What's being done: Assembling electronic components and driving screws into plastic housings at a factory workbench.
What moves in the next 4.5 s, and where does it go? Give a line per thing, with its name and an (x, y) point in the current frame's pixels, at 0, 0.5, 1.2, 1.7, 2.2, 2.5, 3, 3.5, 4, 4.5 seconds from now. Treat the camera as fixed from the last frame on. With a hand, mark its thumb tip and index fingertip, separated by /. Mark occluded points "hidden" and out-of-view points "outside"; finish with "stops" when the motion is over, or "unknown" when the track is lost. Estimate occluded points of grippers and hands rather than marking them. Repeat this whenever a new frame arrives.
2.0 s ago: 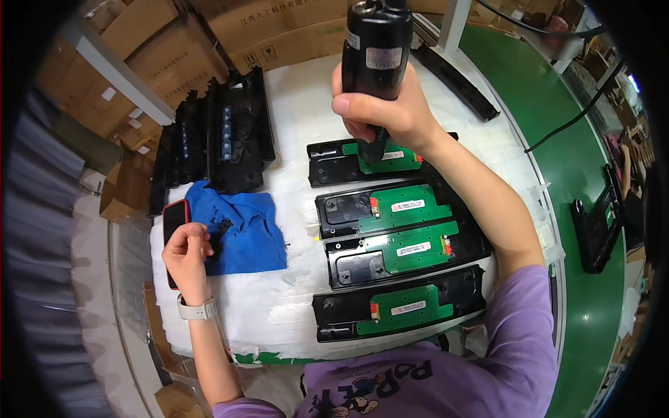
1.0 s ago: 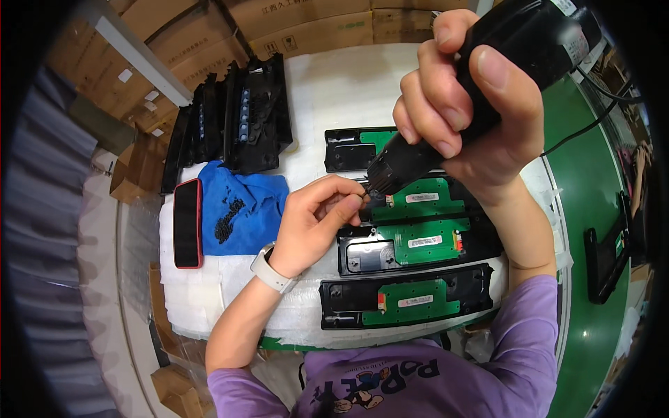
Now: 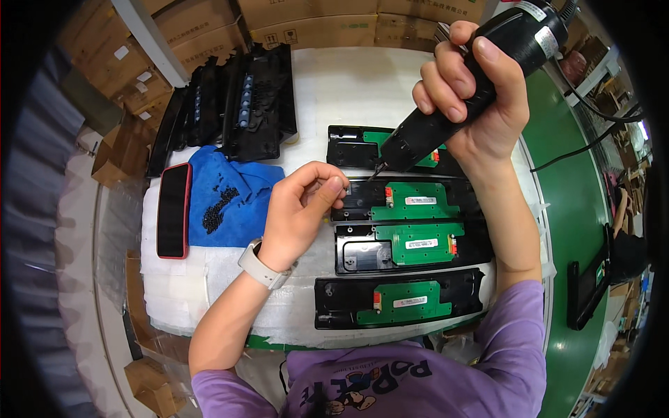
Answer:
black electric screwdriver: (476, 89) (412, 46) (380, 47) (401, 48) (409, 52) (434, 64) (501, 105) (519, 123) (513, 130) (498, 119)
left hand: (342, 181)/(346, 185) (346, 182)/(342, 180) (344, 182)/(342, 178) (345, 184)/(343, 180) (343, 181)/(342, 175) (328, 159)/(334, 161) (350, 183)/(355, 180) (354, 193)/(366, 195) (355, 198)/(364, 198) (355, 193)/(366, 198)
right hand: (487, 42)/(458, 36) (380, 37)/(383, 49) (350, 42)/(355, 52) (374, 36)/(379, 48) (384, 32)/(386, 44) (418, 35)/(392, 30) (467, 101)/(435, 67) (514, 116)/(475, 72) (503, 114)/(464, 78) (492, 89)/(457, 72)

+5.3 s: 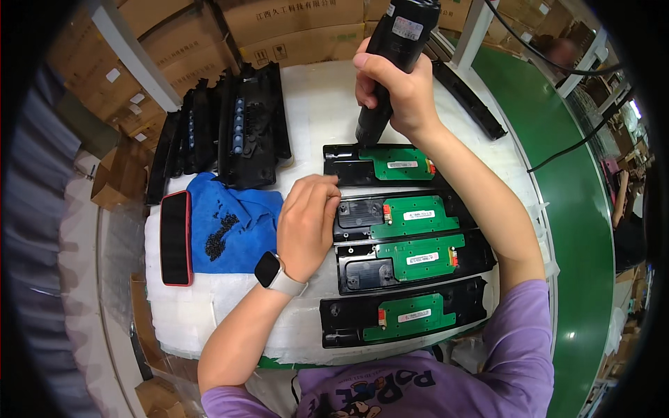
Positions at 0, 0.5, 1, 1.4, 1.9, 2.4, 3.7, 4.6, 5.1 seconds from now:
black electric screwdriver: (393, 63) (390, 64) (370, 65) (379, 72) (523, 146) (500, 159) (463, 79) (528, 133) (530, 170)
left hand: (335, 197)/(333, 195) (337, 200)/(335, 195) (334, 197)/(333, 193) (334, 200)/(332, 197) (364, 225)/(368, 222) (371, 245)/(369, 236) (335, 197)/(331, 198) (352, 227)/(350, 232) (371, 247)/(364, 242)
right hand: (359, 60)/(364, 65) (358, 55)/(363, 63) (339, 66)/(347, 74) (336, 83)/(346, 89) (553, 123)/(511, 99) (499, 115)/(457, 97) (437, 80)/(440, 83) (534, 126)/(500, 127) (518, 148)/(493, 180)

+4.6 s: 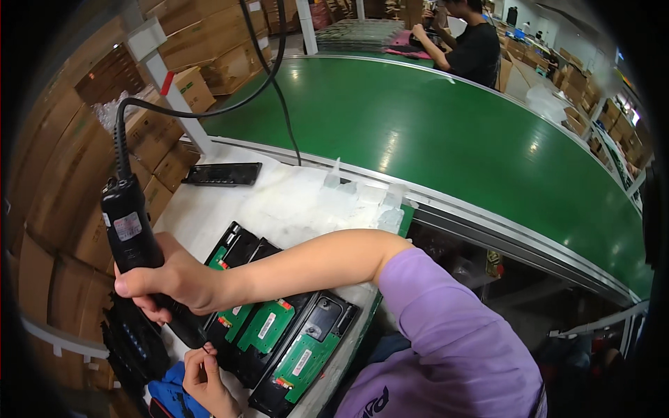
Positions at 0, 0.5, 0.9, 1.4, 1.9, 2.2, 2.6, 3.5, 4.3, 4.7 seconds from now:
black electric screwdriver: (144, 261) (163, 276) (158, 266) (163, 267) (160, 269) (162, 265) (153, 278) (149, 279) (158, 254) (157, 256)
left hand: (208, 354)/(214, 355) (236, 351)/(230, 352) (262, 357)/(224, 333) unknown
right hand: (120, 284)/(132, 286) (136, 292)/(159, 305) (144, 290)/(152, 285) (151, 293)/(162, 286) (158, 298)/(167, 292) (157, 294)/(157, 277) (151, 306)/(153, 286) (138, 301)/(137, 284) (132, 288)/(151, 294) (130, 293)/(148, 297)

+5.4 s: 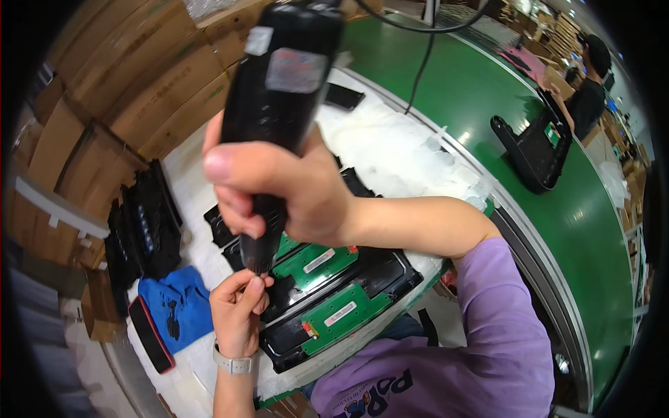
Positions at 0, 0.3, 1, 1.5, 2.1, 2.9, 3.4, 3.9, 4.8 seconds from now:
black electric screwdriver: (276, 125) (276, 158) (225, 151) (221, 157) (247, 146) (264, 165) (231, 184) (232, 179) (222, 226)
left hand: (255, 279)/(259, 272) (259, 272)/(265, 258) (244, 261)/(247, 260) (248, 259)/(249, 260) (242, 258)/(249, 256) (266, 274)/(270, 270) (203, 263)/(207, 249) (210, 257)/(218, 246) (232, 260)/(229, 253)
right hand: (210, 158)/(223, 174) (269, 95)/(223, 119) (192, 168)/(206, 169) (195, 191)/(213, 187) (214, 134)/(200, 142) (252, 99)/(222, 126) (201, 225)/(203, 206) (203, 229)/(205, 206) (213, 288)/(204, 256)

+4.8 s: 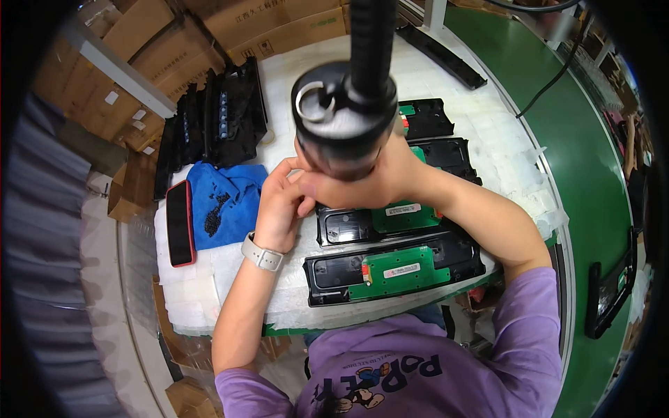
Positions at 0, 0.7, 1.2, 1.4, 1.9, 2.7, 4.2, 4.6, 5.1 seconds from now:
black electric screwdriver: (345, 131) (446, 92) (431, 90) (413, 76) (399, 79) (391, 91) (437, 89) (426, 105) (429, 113)
left hand: (312, 176)/(311, 169) (333, 186)/(332, 195) (328, 177)/(342, 193) (284, 166)/(300, 163) (286, 163)/(300, 163) (320, 172)/(321, 176) (296, 176)/(291, 162) (285, 163)/(294, 160) (301, 166)/(308, 160)
right hand: (304, 190)/(307, 154) (470, 47)/(393, 36) (433, 40)/(405, 59) (376, 81)/(372, 90) (358, 101)/(366, 108) (350, 130)/(364, 130) (384, 132)/(382, 111) (362, 165)/(365, 140) (364, 166)/(370, 139)

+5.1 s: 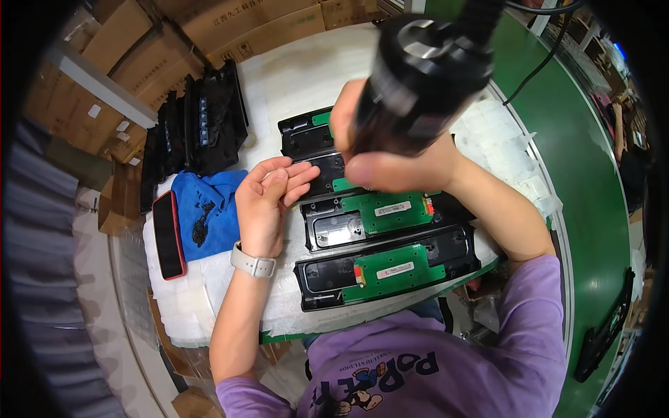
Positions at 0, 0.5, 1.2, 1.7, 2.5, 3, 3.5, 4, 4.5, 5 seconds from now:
black electric screwdriver: (413, 104) (468, 103) (466, 95) (460, 101) (394, 93) (308, 116) (322, 87) (339, 56) (357, 26) (417, 59)
left hand: (283, 168)/(291, 161) (304, 174)/(341, 170) (341, 204)/(341, 204) (348, 218)/(336, 212) (359, 222)/(355, 214) (315, 209)/(316, 206) (252, 187)/(288, 165) (257, 204)/(291, 190) (296, 210)/(306, 211) (302, 215)/(308, 211)
right hand: (347, 167)/(352, 137) (472, 104)/(403, 65) (510, 66)/(436, 35) (470, 39)/(412, 27) (349, 118)/(360, 125) (301, 169)/(312, 149) (284, 232)/(291, 192) (302, 206)/(283, 171) (340, 72)/(342, 30) (401, 83)/(382, 74)

